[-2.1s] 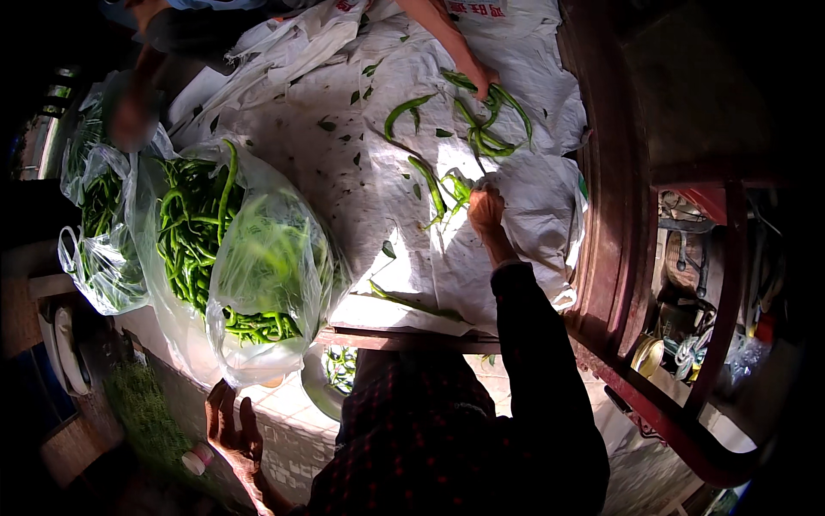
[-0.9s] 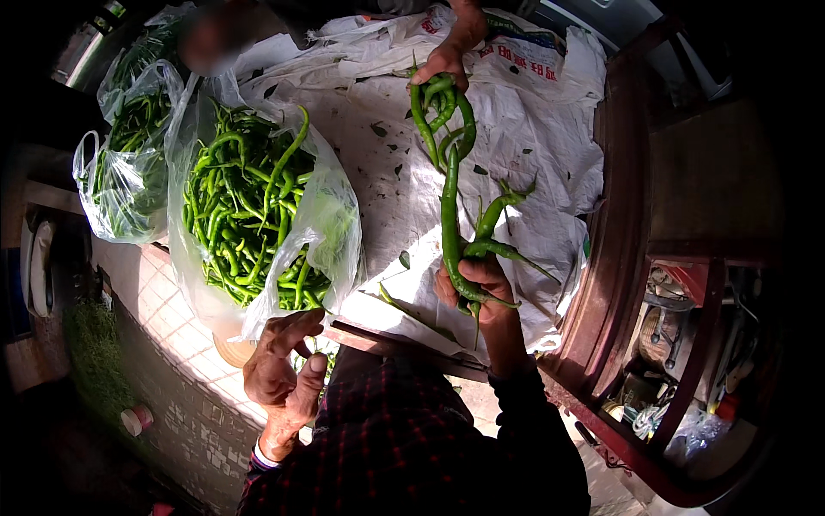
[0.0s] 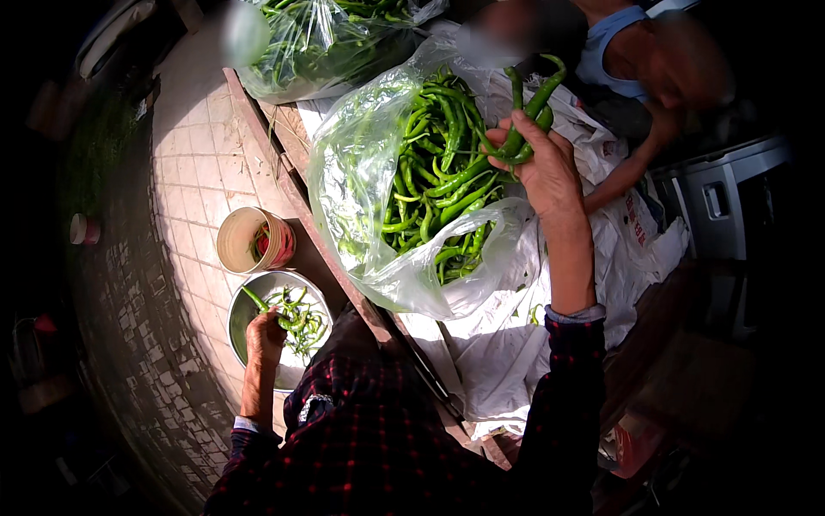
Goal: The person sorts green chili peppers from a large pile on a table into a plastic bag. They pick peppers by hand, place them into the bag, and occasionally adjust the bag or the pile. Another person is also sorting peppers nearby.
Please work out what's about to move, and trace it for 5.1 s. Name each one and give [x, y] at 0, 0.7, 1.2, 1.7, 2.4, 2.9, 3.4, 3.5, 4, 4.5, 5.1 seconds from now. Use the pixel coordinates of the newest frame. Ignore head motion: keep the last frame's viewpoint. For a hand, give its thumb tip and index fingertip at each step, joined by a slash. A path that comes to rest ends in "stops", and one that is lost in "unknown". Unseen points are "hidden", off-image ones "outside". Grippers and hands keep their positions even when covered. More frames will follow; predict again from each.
clear plastic bag of green chili peppers: [423, 178] [416, 200] [424, 191] [424, 187] [415, 198] [418, 198] [418, 191] [417, 188] [410, 170] [397, 171] [389, 146]
blemished green chili pepper: hidden hidden hidden [441, 201] [396, 232] [242, 289] hidden hidden hidden hidden hidden
left hand: [269, 313]/[274, 317] [259, 315]/[262, 318] [415, 260]/[423, 250] [415, 228]/[418, 225] [341, 272]/[364, 267] [235, 310]/[238, 310] [314, 252]/[330, 215] [344, 255]/[386, 222] [290, 210]/[296, 194] [288, 219]/[292, 206] [310, 226]/[326, 185]
right hand: [531, 118]/[516, 127] [456, 337]/[481, 328] [440, 332]/[474, 343] [453, 327]/[485, 344] [467, 319]/[491, 336] [464, 322]/[488, 340] [451, 320]/[478, 338] [451, 321]/[481, 339] [433, 321]/[473, 339] [450, 198]/[459, 192] [418, 211]/[424, 199]

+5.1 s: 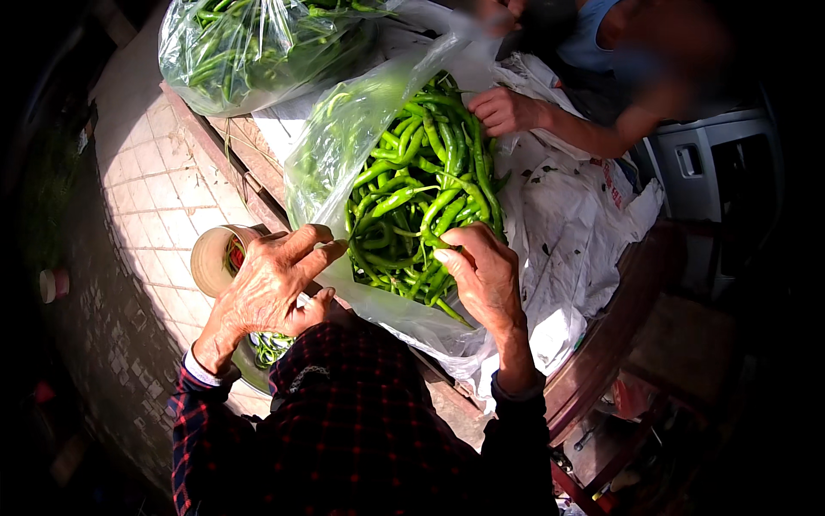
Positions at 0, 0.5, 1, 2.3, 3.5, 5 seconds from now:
clear plastic bag of green chili peppers: [400, 196] [400, 196] [402, 193] [513, 156] [507, 145] [506, 146]
small thin green chili pepper: [433, 240] [330, 257] hidden hidden hidden hidden
left hand: [328, 294]/[337, 246] [311, 266]/[311, 252] [211, 259]/[205, 258] [467, 140]/[513, 118] [516, 130]/[515, 122] [531, 80]/[544, 81]
right hand: [439, 255]/[446, 244] [416, 323]/[435, 269] [459, 341]/[472, 324] [521, 297]/[527, 294] [495, 302]/[507, 300] [496, 313]/[507, 317]

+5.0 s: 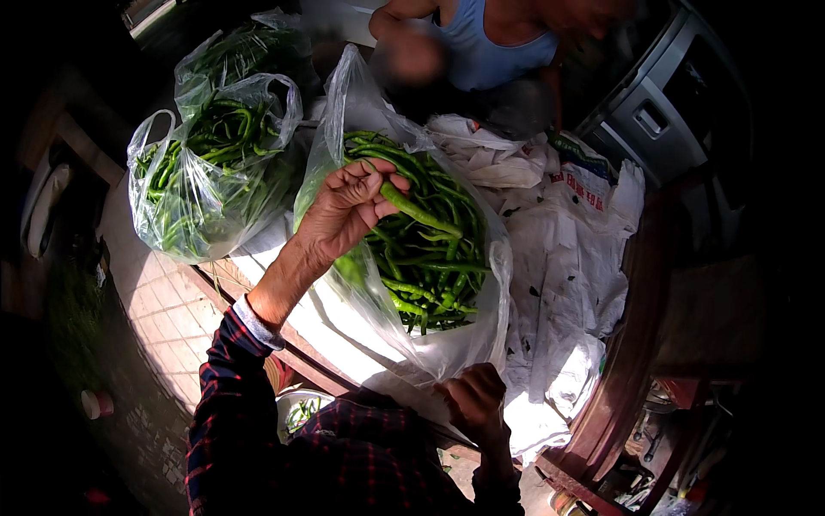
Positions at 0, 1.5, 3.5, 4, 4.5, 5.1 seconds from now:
clear plastic bag of green chili peppers: [406, 232] [369, 242] [373, 248] [377, 244] [400, 235] [406, 228]
curved green chili pepper: [415, 210] [301, 301] hidden hidden hidden hidden
left hand: [371, 175]/[389, 164] [223, 275]/[234, 283] [220, 375]/[223, 381] [304, 305]/[308, 279] [339, 220]/[335, 213] [435, 211]/[449, 207]
right hand: [442, 390]/[453, 391] [445, 378]/[454, 382] [453, 376]/[463, 380] [438, 379]/[447, 385] [456, 377]/[466, 379] [449, 369]/[456, 370]

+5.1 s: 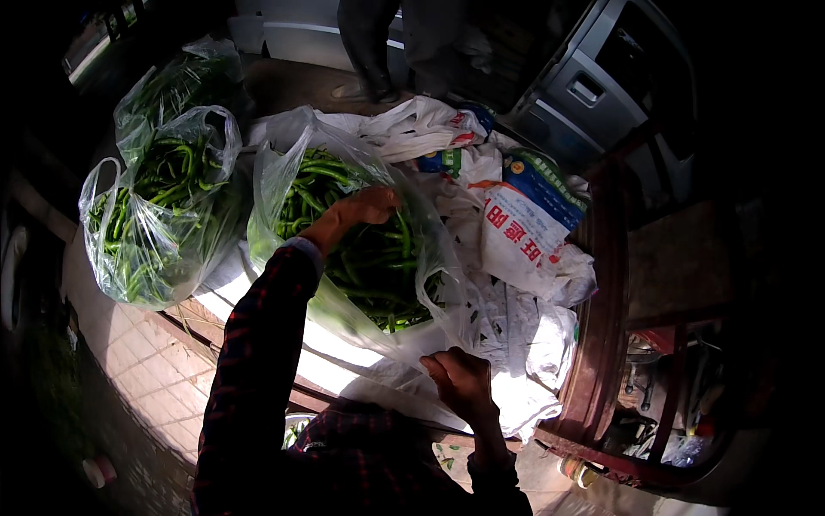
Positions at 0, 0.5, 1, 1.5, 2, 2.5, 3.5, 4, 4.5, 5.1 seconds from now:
clear plastic bag of green chili peppers: [358, 239] [360, 238] [352, 244] [359, 247] [350, 254] [329, 264] [340, 258] [320, 258] [330, 259] [329, 256]
slender green chili pepper: hidden [397, 199] [348, 199] [233, 343] [285, 481] hidden hidden hidden hidden hidden
left hand: [384, 217]/[397, 210] [386, 206]/[395, 197] [320, 164]/[320, 166] [226, 332]/[219, 333] [282, 468]/[279, 466] [301, 474]/[298, 475] [284, 440]/[282, 442] [264, 393]/[255, 386] [192, 289]/[147, 289] [205, 315]/[172, 293]

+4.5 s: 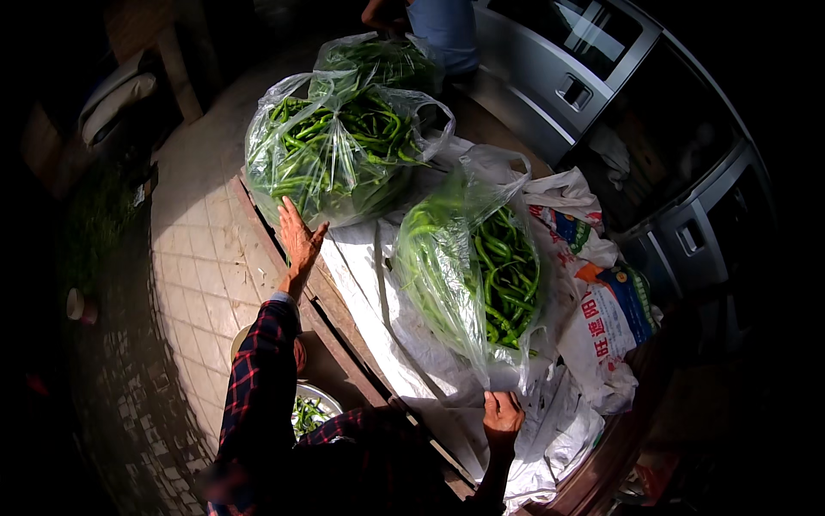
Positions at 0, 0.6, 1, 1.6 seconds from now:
clear plastic bag of green chili peppers: [473, 268] [474, 266] [494, 274] [501, 273]
left hand: [326, 225]/[285, 198] [316, 254]/[299, 217] [319, 373]/[314, 363] [311, 426]/[300, 420]
right hand: [489, 394]/[492, 395] [488, 393]/[493, 393] [481, 402]/[488, 400] [469, 395]/[476, 394]

